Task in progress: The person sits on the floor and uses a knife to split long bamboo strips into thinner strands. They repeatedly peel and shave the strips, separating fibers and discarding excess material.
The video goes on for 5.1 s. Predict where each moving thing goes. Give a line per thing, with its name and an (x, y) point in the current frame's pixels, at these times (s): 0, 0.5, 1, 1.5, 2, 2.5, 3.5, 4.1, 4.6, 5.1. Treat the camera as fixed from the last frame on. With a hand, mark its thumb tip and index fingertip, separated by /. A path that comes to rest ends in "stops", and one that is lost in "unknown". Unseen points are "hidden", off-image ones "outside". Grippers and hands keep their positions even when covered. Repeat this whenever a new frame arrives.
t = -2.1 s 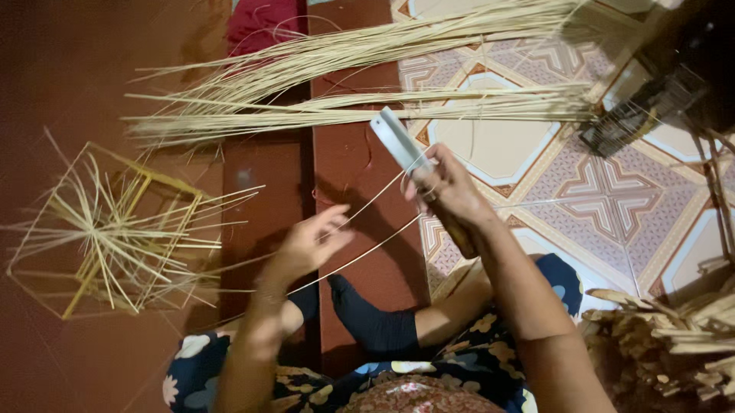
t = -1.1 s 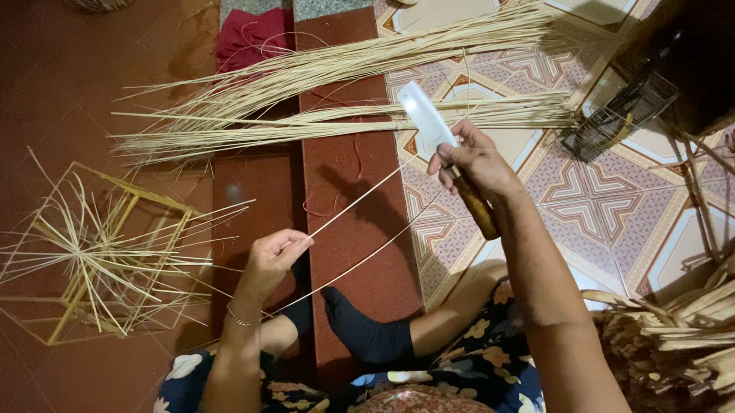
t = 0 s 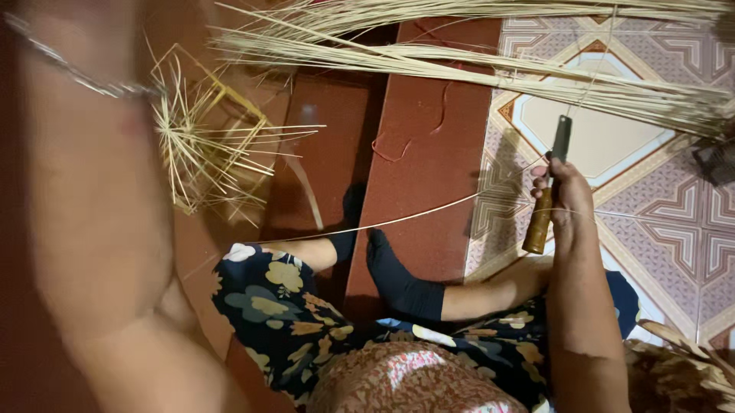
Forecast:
knife with wooden handle: (550, 184) (543, 188) (522, 192) (533, 179) (596, 185) (577, 198) (491, 176) (490, 180) (525, 165) (471, 187)
thin bamboo strand: (300, 88) (269, 66) (242, 47) hidden hidden hidden hidden hidden hidden hidden
long bamboo strip: (385, 224) (385, 224) (385, 224) (385, 224) (402, 221) (442, 153) (429, 166) (429, 176) (393, 178) (323, 223)
right hand: (555, 160)/(549, 160) (551, 166)/(545, 166) (522, 169)/(524, 161) (540, 157)/(550, 150) (619, 161)/(613, 151) (592, 169)/(576, 140) (493, 163)/(483, 148) (487, 166)/(485, 160) (533, 144)/(530, 142) (472, 175)/(467, 169)

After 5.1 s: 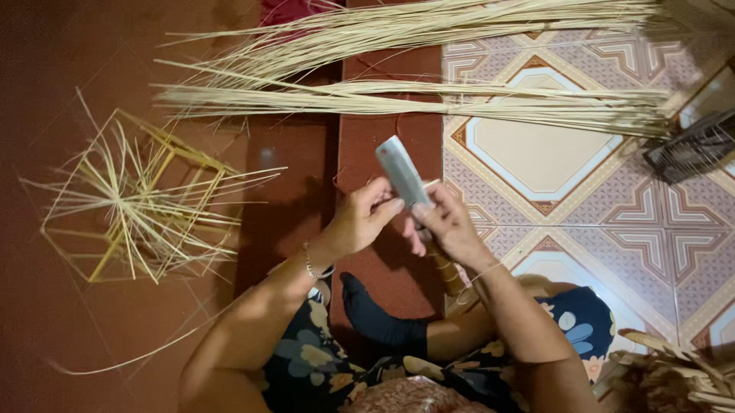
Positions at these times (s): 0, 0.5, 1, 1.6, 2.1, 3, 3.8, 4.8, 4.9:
knife with wooden handle: (420, 213) (445, 212) (441, 219) (441, 233) (444, 233) (442, 235) (435, 231) stops
long bamboo strip: (276, 271) (351, 199) (342, 212) (307, 229) (304, 233) (302, 229) (300, 217) (261, 235) (262, 235)
left hand: (398, 204)/(400, 197) (381, 182)/(385, 180) (390, 193)/(393, 191) (401, 205)/(404, 204) (403, 206)/(408, 206) (407, 210)/(407, 211) (408, 207)/(407, 206) (413, 199)/(399, 203) (414, 200)/(401, 204)
right hand: (419, 201)/(415, 195) (439, 179)/(437, 167) (455, 190)/(426, 220) (456, 213)/(417, 208) (462, 212)/(418, 205) (457, 218)/(418, 214) (450, 208)/(418, 210) (453, 197)/(421, 204) (452, 194)/(420, 206)

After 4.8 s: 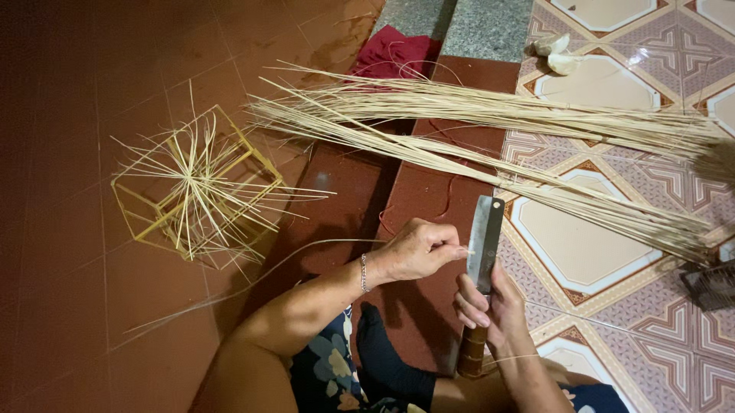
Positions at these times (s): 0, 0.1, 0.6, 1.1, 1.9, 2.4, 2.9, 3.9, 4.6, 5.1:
knife with wooden handle: (480, 285) (479, 284) (483, 280) (477, 279) (481, 280) (482, 317) (502, 315) (548, 309) (547, 247) (514, 238)
long bamboo strip: (336, 240) (337, 240) (335, 243) (338, 250) (365, 248) (365, 248) (373, 298) (464, 350) (458, 296) (457, 271)
left hand: (466, 252)/(451, 252) (466, 253)/(453, 253) (460, 249)/(451, 251) (466, 249)/(454, 249) (456, 257)/(454, 257) (442, 290)/(436, 287) outside (458, 355)/(459, 353) (454, 291)/(449, 293) (441, 268)/(439, 269)
right hand: (502, 261)/(470, 259) (501, 259)/(469, 261) (504, 255)/(469, 254) (499, 255)/(466, 262) (501, 264)/(461, 258) (505, 305)/(464, 310) outside (576, 285)/(523, 285) (572, 223)/(536, 226) (529, 208)/(505, 215)

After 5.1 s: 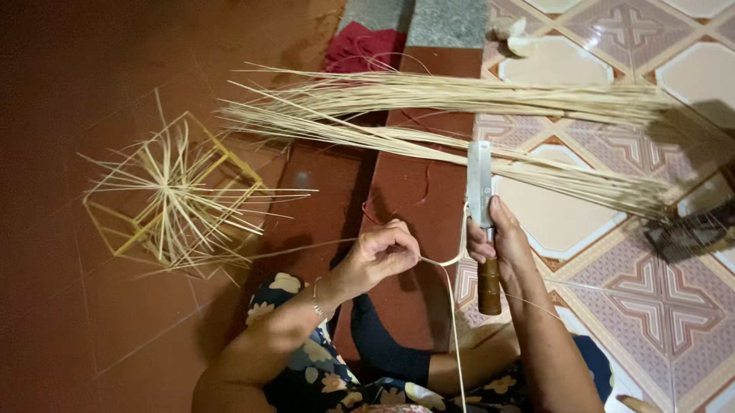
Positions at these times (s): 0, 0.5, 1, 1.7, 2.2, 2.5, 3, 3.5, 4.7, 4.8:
knife with wooden handle: (483, 225) (472, 217) (467, 221) (465, 264) (439, 268) (442, 266) (441, 254) (433, 253) (441, 255) (441, 252)
long bamboo strip: (431, 262) (411, 248) (416, 238) (408, 232) (403, 246) (405, 251) (417, 243) (410, 246) (423, 247) (417, 246)
left hand: (414, 259)/(412, 261) (409, 256)/(389, 266) (410, 246)/(395, 262) (402, 236)/(404, 232) (390, 245)/(390, 245) (392, 247)/(391, 247) (404, 240)/(408, 239) (399, 236)/(402, 253) (411, 247)/(410, 249) (412, 249)/(410, 254)
right hand: (496, 195)/(474, 203) (480, 191)/(466, 201) (476, 199)/(465, 208) (479, 241)/(444, 228) (443, 245)/(418, 244) (438, 247)/(427, 254) (437, 232)/(424, 234) (424, 231)/(414, 240) (441, 235)/(433, 247) (440, 234)/(434, 246)

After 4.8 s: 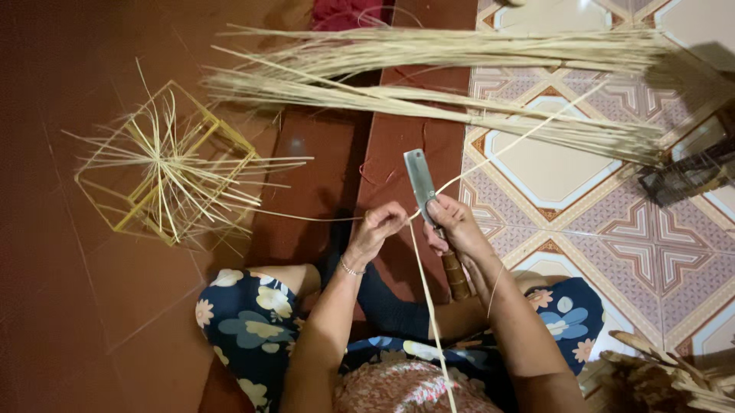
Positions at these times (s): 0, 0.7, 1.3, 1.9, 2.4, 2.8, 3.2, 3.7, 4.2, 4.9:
knife with wooden handle: (434, 223) (434, 223) (463, 223) (435, 223) (434, 284) (377, 371) (454, 324) (443, 274) (432, 220) (441, 202)
long bamboo strip: (410, 218) (403, 234) (397, 225) (410, 207) (412, 297) (419, 320) (420, 361) (419, 324) (415, 283) (407, 257)
left hand: (405, 222)/(404, 226) (406, 220)/(403, 236) (390, 223)/(392, 234) (404, 213)/(404, 210) (397, 299)/(395, 299) (400, 385)/(398, 381) (391, 320)/(393, 316) (407, 331)/(412, 318) (382, 249)/(391, 267) (385, 224)/(386, 247)
right hand: (432, 205)/(427, 217) (426, 212)/(423, 222) (461, 196)/(454, 205) (430, 202)/(419, 204) (436, 278)/(423, 287) (425, 386)/(414, 395) (456, 322)/(438, 337) (440, 269)/(427, 275) (426, 212)/(425, 225) (433, 185)/(436, 195)

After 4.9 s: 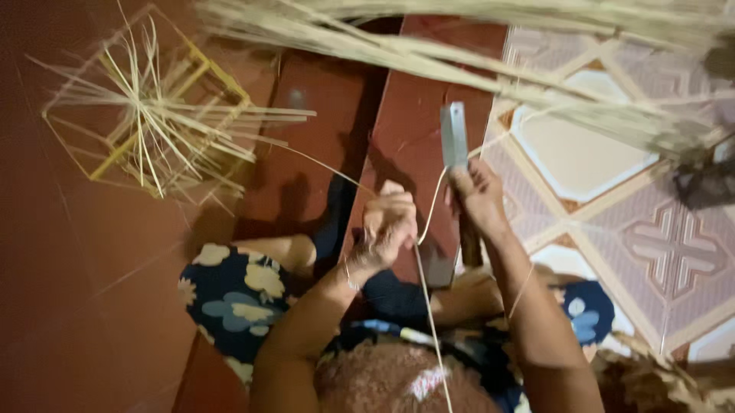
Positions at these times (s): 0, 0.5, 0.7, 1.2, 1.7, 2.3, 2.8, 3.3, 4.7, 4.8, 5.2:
knife with wooden handle: (462, 181) (501, 175) (517, 180) (436, 215) (436, 205) (448, 204) (469, 204) (430, 225) (445, 208) stops
long bamboo strip: (419, 241) (414, 213) (406, 196) (407, 203) (402, 202) (399, 208) (391, 202) (405, 204) (418, 179) (420, 183) (422, 192)
left hand: (405, 208)/(400, 231) (405, 202)/(402, 220) (402, 200)/(406, 201) (400, 198)/(399, 204) (406, 187)/(397, 207) (404, 197)/(402, 204) (385, 200)/(391, 207) (394, 201)/(394, 208) (407, 184)/(406, 181) (411, 188)/(410, 186) (413, 195)/(414, 191)
right hand: (457, 161)/(457, 173) (500, 153)/(496, 160) (519, 165)/(500, 148) (428, 193)/(423, 203) (424, 183)/(419, 191) (439, 181)/(437, 191) (465, 182)/(453, 180) (419, 203)/(407, 204) (440, 187)/(431, 192) (437, 188)/(428, 193) (436, 197)/(429, 202)

